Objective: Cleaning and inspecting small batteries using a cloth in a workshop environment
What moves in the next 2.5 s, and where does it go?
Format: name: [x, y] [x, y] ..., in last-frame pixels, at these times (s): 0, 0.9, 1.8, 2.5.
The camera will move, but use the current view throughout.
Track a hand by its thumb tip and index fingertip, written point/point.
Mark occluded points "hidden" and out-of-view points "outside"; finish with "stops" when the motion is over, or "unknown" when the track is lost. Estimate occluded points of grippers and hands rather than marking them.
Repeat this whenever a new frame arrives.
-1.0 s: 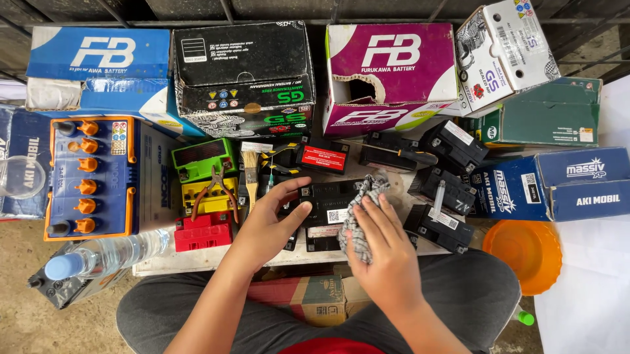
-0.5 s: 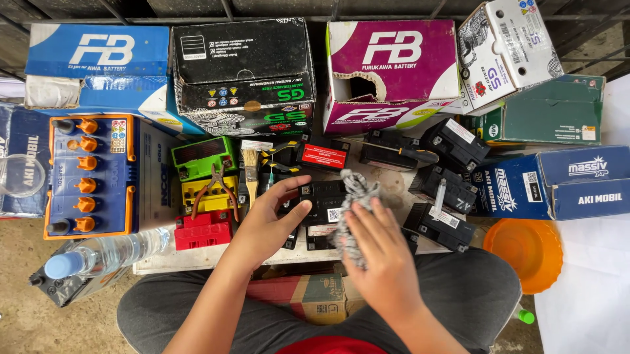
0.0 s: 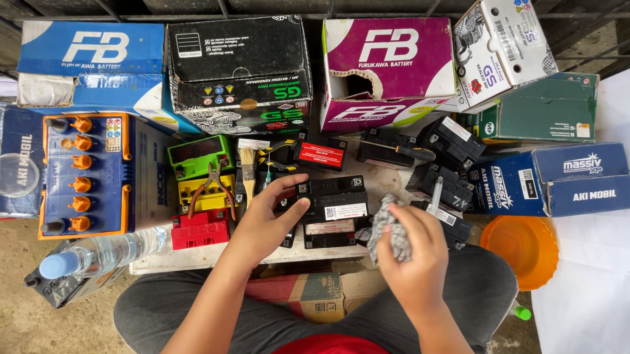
gray patterned cloth: [390, 234] [331, 263] [349, 256] [334, 262]
right hand: [388, 231]/[395, 207] [326, 267]/[321, 219] [343, 252]/[359, 204] [327, 259]/[331, 214]

